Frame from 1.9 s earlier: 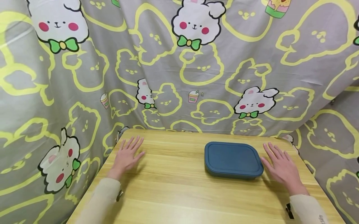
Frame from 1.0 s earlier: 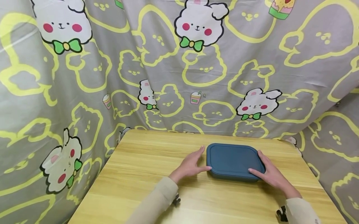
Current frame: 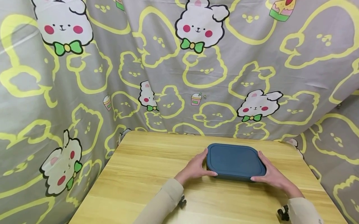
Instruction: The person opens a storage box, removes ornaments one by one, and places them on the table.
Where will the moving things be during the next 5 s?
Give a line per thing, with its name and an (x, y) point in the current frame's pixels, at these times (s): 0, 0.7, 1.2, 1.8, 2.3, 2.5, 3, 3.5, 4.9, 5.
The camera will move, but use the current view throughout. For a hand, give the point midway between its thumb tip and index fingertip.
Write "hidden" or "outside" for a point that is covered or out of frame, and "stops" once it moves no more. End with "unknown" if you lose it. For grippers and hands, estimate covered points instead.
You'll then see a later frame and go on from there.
right hand: (257, 165) (256, 165) (256, 164) (256, 165) (256, 164) (256, 164) (255, 164) (255, 163) (258, 173) (258, 176)

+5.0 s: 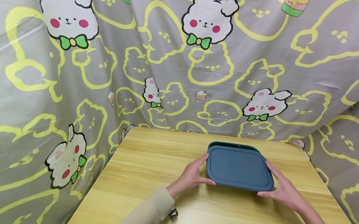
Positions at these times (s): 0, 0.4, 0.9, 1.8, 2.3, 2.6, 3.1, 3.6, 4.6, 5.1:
blue box lid: (240, 167) (240, 176) (236, 179) (234, 171) (236, 179) (236, 184) (235, 188) stops
left hand: (212, 169) (212, 176) (209, 180) (208, 173) (208, 180) (207, 183) (206, 186) (205, 188) (205, 187) (207, 184)
right hand: (263, 177) (265, 185) (263, 189) (258, 179) (264, 186) (264, 191) (263, 194) (263, 196) (261, 194) (261, 191)

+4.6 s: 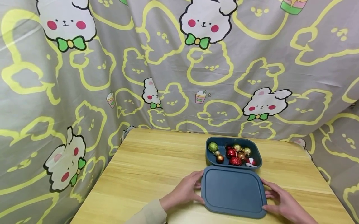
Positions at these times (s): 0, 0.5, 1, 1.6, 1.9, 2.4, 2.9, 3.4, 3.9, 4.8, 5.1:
left hand: (206, 188) (207, 185) (207, 186) (207, 186) (207, 187) (206, 187) (206, 186) (203, 165) (209, 150) (216, 144) (215, 142)
right hand: (263, 195) (262, 192) (261, 192) (261, 192) (261, 192) (261, 192) (261, 190) (269, 170) (266, 147) (257, 142) (257, 142)

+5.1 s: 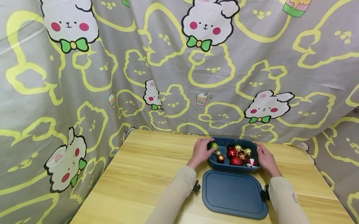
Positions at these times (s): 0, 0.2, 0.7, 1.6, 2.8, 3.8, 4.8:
green glitter ball ornament: (214, 147) (214, 147) (215, 148) (214, 150) (214, 146) (212, 142) (200, 142)
left hand: (216, 145) (216, 145) (218, 148) (218, 150) (216, 145) (214, 142) (201, 142)

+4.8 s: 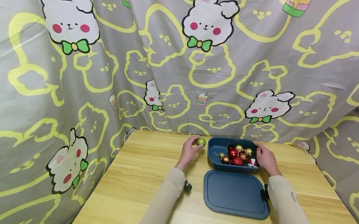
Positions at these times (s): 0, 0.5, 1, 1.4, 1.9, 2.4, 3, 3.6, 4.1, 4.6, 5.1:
green glitter ball ornament: (201, 142) (201, 147) (201, 150) (202, 151) stops
left hand: (202, 142) (202, 147) (202, 150) (203, 151) (203, 151) (205, 150) (220, 149) (236, 157) (241, 161) stops

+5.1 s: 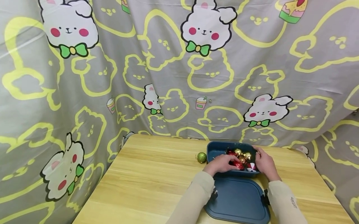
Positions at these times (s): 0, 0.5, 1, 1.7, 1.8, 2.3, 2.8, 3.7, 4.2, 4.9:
red patterned ball ornament: (238, 166) (238, 163) (237, 158) (236, 154) (234, 152) (223, 145) (205, 139) (188, 144) (189, 150) (190, 154)
left hand: (241, 167) (240, 165) (239, 158) (236, 154) (236, 152) (223, 144) (205, 138) (188, 143) (189, 149) (190, 153)

